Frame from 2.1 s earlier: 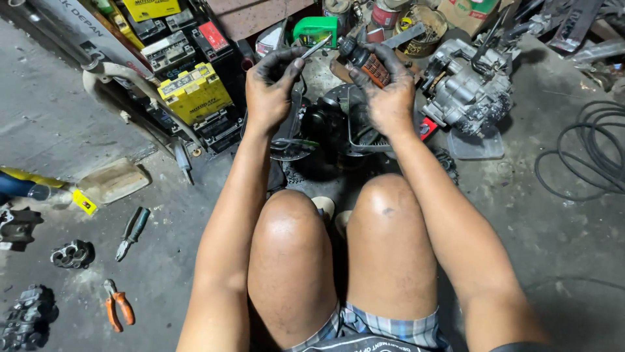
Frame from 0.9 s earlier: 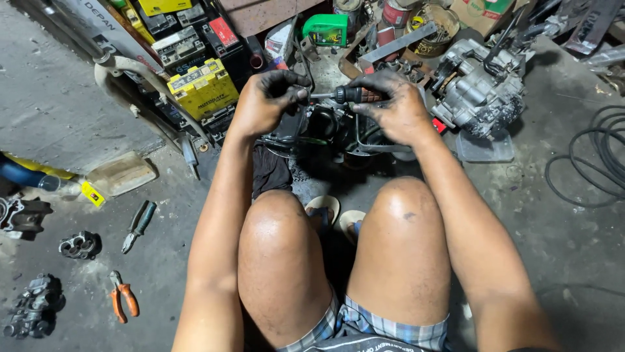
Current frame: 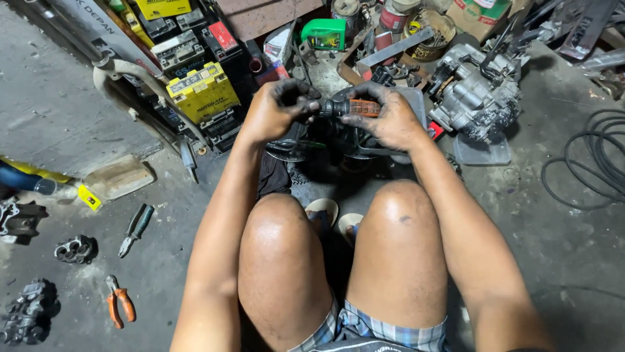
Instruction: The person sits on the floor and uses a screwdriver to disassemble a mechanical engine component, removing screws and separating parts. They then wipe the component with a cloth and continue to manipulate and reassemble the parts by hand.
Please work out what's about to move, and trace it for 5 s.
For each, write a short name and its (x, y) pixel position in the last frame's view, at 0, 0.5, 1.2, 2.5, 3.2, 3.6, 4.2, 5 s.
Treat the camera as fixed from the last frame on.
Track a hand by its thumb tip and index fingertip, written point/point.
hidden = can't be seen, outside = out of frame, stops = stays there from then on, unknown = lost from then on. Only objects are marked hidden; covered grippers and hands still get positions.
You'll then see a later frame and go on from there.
orange and black screwdriver: (350, 108) (356, 97) (344, 109) (339, 109) (347, 101) (354, 96) (361, 95) (366, 92)
metal screwdriver bit: (316, 108) (313, 84) hidden (312, 95) (326, 78) (338, 71) (357, 63) (368, 61)
metal carburetor with round black cap: (326, 133) (326, 133) (326, 133) (326, 133) (326, 117) (325, 112) (315, 87) (331, 86)
left hand: (313, 106)/(311, 95) (294, 73)/(290, 72) (305, 71)/(306, 70) (304, 102)/(298, 86) (331, 135)/(316, 99) (336, 128)/(311, 101) (333, 101)/(293, 76) (349, 113)/(315, 71)
right hand: (346, 123)/(352, 99) (350, 105)/(359, 85) (336, 124)/(342, 96) (331, 123)/(339, 99) (338, 111)/(347, 107) (336, 102)/(353, 91) (337, 98)/(367, 76) (347, 86)/(355, 76)

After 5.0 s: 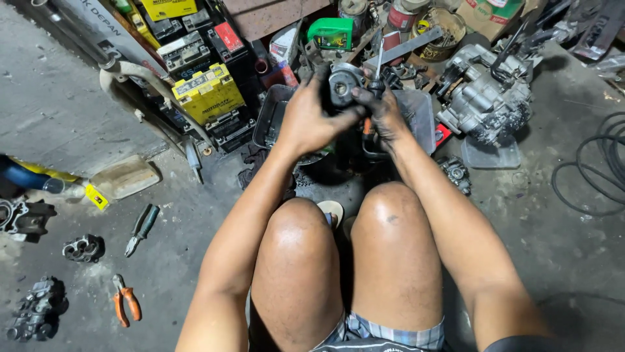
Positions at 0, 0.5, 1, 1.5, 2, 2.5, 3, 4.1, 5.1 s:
orange and black screwdriver: (376, 91) (376, 87) (369, 94) (390, 77) (382, 94) (380, 95) (388, 95) stops
metal screwdriver bit: (379, 59) (384, 54) (372, 58) (362, 49) (342, 79) (339, 81) (347, 85) stops
metal carburetor with round black cap: (343, 85) (342, 82) (331, 92) (303, 85) (299, 83) (297, 85) (303, 87) (309, 87) (303, 88)
left hand: (359, 113)/(325, 69) (341, 89)/(330, 59) (333, 104)/(318, 80) (319, 90)/(276, 72) (318, 91)/(271, 71) (319, 93)/(268, 71) (325, 98)/(271, 68) (331, 101)/(277, 69) (332, 97)/(269, 68)
right hand: (357, 85)/(365, 74) (359, 94)/(366, 61) (347, 105)/(358, 64) (387, 97)/(398, 65) (381, 108)/(386, 84) (382, 113)/(385, 85) (385, 95)/(401, 78) (403, 86)/(411, 84) (396, 90)/(413, 77)

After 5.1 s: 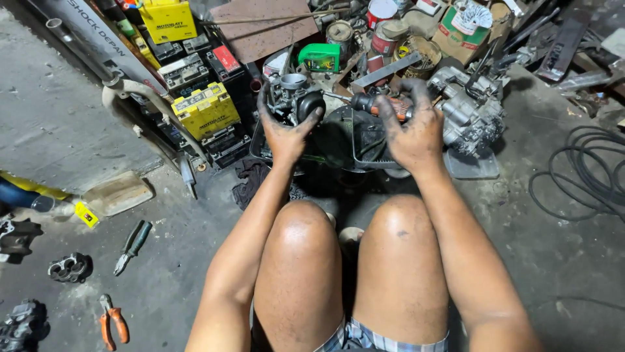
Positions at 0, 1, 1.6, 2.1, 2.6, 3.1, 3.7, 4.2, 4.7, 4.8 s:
orange and black screwdriver: (377, 105) (396, 107) (416, 130) (407, 137) (403, 135) (405, 135) (392, 134) stops
metal screwdriver bit: (338, 97) (351, 93) (369, 109) (366, 118) (360, 114) (364, 112) (357, 113) stops
metal carburetor with round black cap: (296, 101) (302, 94) (314, 107) (314, 112) (309, 108) stops
left hand: (322, 109)/(263, 83) (326, 110)/(268, 76) (344, 124)/(276, 87) (343, 130)/(283, 90) (336, 126)/(273, 86) (336, 124)/(271, 84) (331, 123)/(280, 87) stops
right hand: (380, 100)/(394, 89) (397, 110)/(417, 95) (420, 125)/(445, 115) (408, 144)/(436, 127) (398, 143)/(419, 128) (412, 135)/(425, 126) (404, 136)/(406, 138) (413, 132)/(415, 124) (401, 132)/(411, 125) (411, 131)/(412, 130)

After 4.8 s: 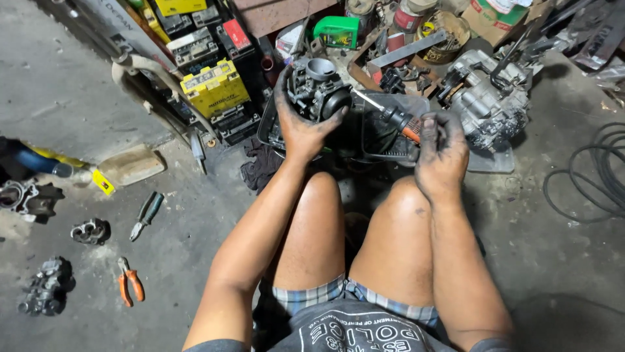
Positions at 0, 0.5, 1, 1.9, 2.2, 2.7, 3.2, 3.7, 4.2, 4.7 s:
orange and black screwdriver: (406, 123) (406, 122) (403, 122) (407, 125) (410, 127) (408, 126) (445, 115) (506, 80) hidden hidden
metal screwdriver bit: (369, 101) (366, 99) (364, 99) (368, 99) (365, 101) (367, 102) (394, 108) (421, 117) (440, 124) (455, 129)
metal carburetor with round black cap: (320, 92) (318, 92) (315, 92) (317, 91) (315, 93) (316, 92) (311, 88) (322, 87) (315, 102) (315, 107)
left hand: (344, 110)/(288, 69) (341, 110)/(285, 70) (346, 109)/(284, 68) (340, 109)/(284, 69) (344, 113)/(281, 70) (345, 114)/(281, 69) (336, 100)/(274, 68) (316, 83)/(322, 81) (305, 86)/(297, 97) (303, 95)/(295, 105)
right hand: (425, 121)/(426, 121) (411, 138)/(431, 117) (427, 120)/(421, 120) (407, 138)/(425, 120) (406, 132)/(417, 123) (430, 125)/(425, 127) (471, 105)/(474, 114) (482, 71)/(496, 72) (406, 125)/(412, 118) (397, 121)/(403, 125)

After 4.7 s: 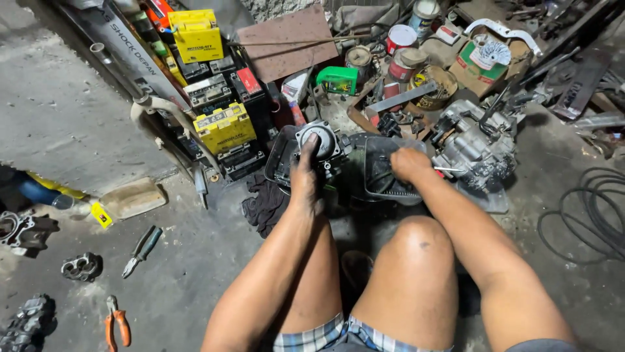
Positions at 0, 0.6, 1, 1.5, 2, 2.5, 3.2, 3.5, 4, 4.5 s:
orange and black screwdriver: hidden hidden hidden (420, 128) (412, 131) (423, 126) (426, 154) (427, 161) (421, 159) (405, 111)
metal screwdriver bit: (449, 169) (438, 162) hidden hidden hidden hidden hidden (443, 166) (437, 161) hidden
metal carburetor with round black cap: (319, 148) (319, 150) (316, 153) (313, 142) (322, 134) (326, 131) (327, 133) (327, 136) (325, 139) (318, 145)
left hand: (308, 138)/(300, 145) (307, 143)/(298, 148) (299, 137)/(313, 140) (281, 136)/(301, 127) (298, 134)/(318, 124) (304, 133)/(324, 125) (305, 135)/(325, 127) (302, 133)/(318, 131) (299, 132)/(320, 130) (286, 139)/(310, 129)
right hand: (395, 160)/(400, 164) (386, 157)/(394, 166) (392, 166)/(396, 160) (385, 124)/(396, 108) (373, 133)/(392, 103) (394, 118)/(403, 110) (411, 155)/(412, 156) (396, 152)/(400, 153) (393, 154)/(395, 156) (379, 121)/(383, 112)

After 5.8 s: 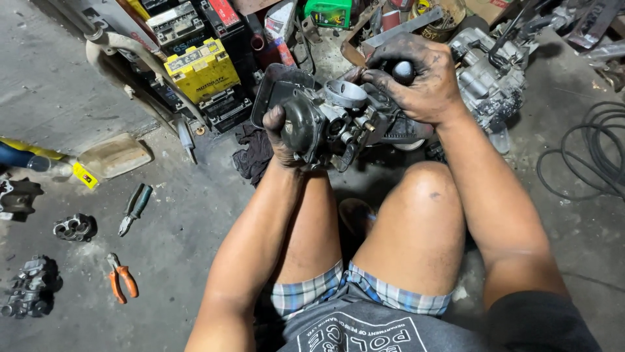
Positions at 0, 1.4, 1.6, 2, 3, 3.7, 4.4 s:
orange and black screwdriver: (403, 72) (391, 87) (390, 88) (386, 87) (384, 82) (382, 76) (385, 64)
metal carburetor with round black cap: (327, 122) (327, 125) (330, 127) (333, 128) (336, 117) (329, 109) (322, 100)
left hand: (281, 112)/(302, 83) (276, 110)/(292, 102) (279, 109)/(294, 105) (280, 111)/(300, 103) (288, 97)/(306, 111) (277, 87)/(305, 81) (274, 85)/(304, 72)
right hand: (367, 77)/(373, 63) (365, 84)/(369, 74) (364, 83)/(369, 74) (365, 84)/(367, 74) (372, 87)/(358, 67) (359, 80)/(360, 65) (357, 70)/(363, 61)

